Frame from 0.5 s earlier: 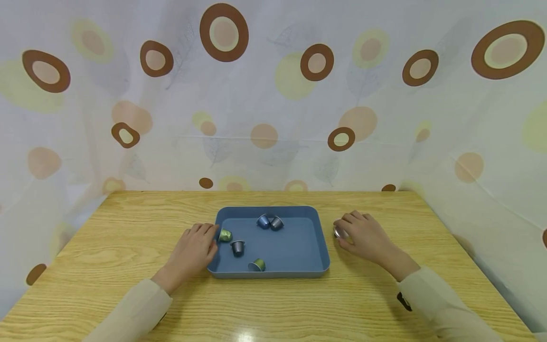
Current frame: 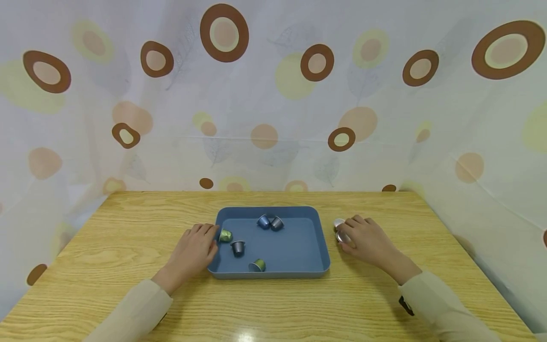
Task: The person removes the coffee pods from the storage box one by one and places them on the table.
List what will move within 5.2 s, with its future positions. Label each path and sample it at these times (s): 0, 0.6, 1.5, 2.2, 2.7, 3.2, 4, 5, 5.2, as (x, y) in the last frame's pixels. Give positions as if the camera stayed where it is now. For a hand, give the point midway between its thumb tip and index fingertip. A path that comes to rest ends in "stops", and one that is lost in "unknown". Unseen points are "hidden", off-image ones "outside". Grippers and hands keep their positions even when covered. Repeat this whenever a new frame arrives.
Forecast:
right hand: (343, 234) (343, 236) (342, 235) (341, 230) (332, 225) (318, 222) (296, 223) (284, 222) (284, 222)

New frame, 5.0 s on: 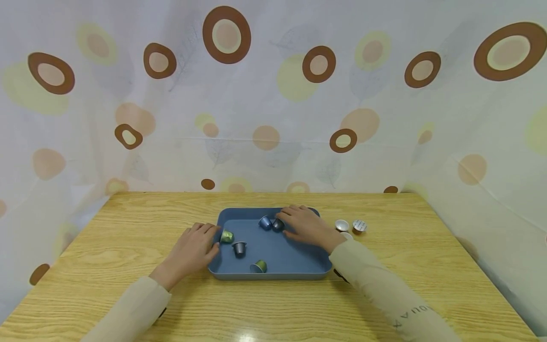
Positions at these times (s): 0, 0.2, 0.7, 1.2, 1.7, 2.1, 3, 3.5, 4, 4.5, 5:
dark gray-green coffee pod: (278, 225) (278, 225) (279, 227) (280, 227) (281, 227) (282, 228) (289, 225) (297, 224) (311, 221) (327, 218) (343, 216)
right hand: (286, 223) (285, 223) (286, 224) (287, 224) (288, 225) (288, 226) (294, 224) (303, 224) (314, 221) (327, 216) (345, 215)

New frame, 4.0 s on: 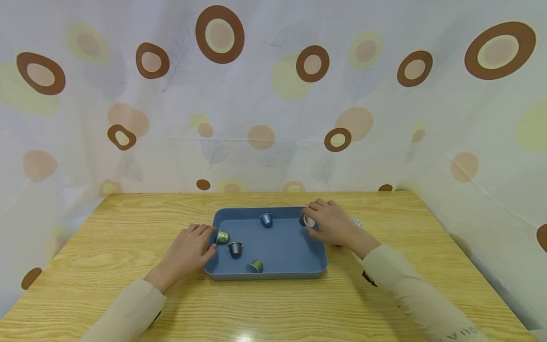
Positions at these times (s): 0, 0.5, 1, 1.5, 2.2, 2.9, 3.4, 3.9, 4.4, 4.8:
dark gray-green coffee pod: (307, 220) (322, 216) (338, 215) (354, 215) (368, 221) (371, 224) stops
right hand: (309, 220) (323, 214) (340, 214) (355, 214) (369, 218) (370, 223) (369, 224) (370, 223) (369, 221) (367, 217)

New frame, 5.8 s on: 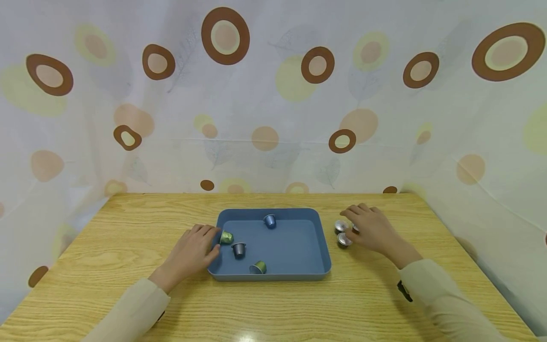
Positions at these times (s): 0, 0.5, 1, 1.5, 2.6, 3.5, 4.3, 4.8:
right hand: (346, 219) (333, 219) (318, 220) (306, 219) (285, 214) (274, 217) (274, 218) (273, 222)

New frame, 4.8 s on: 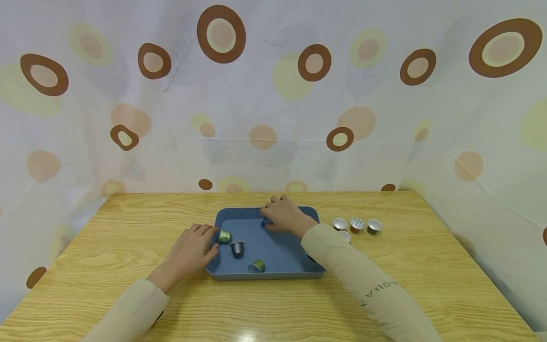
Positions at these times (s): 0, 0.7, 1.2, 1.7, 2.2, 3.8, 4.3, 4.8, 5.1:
blue coffee pod: (265, 222) (266, 224) (267, 224) (268, 224) (268, 223) (288, 222) (298, 222) (311, 222) (320, 221)
right hand: (271, 220) (271, 224) (270, 222) (272, 221) (272, 221) (292, 222) (302, 223) (314, 223) (322, 221)

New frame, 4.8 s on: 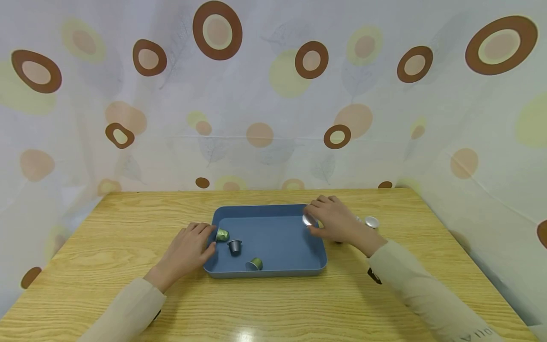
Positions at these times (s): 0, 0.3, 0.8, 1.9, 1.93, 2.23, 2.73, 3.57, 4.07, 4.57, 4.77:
blue coffee pod: (309, 219) (318, 219) (335, 220) (358, 230) stops
right hand: (311, 221) (319, 219) (335, 218) (358, 227) (357, 227) (357, 229) (357, 232) (358, 231) (358, 229) (354, 223) (348, 223)

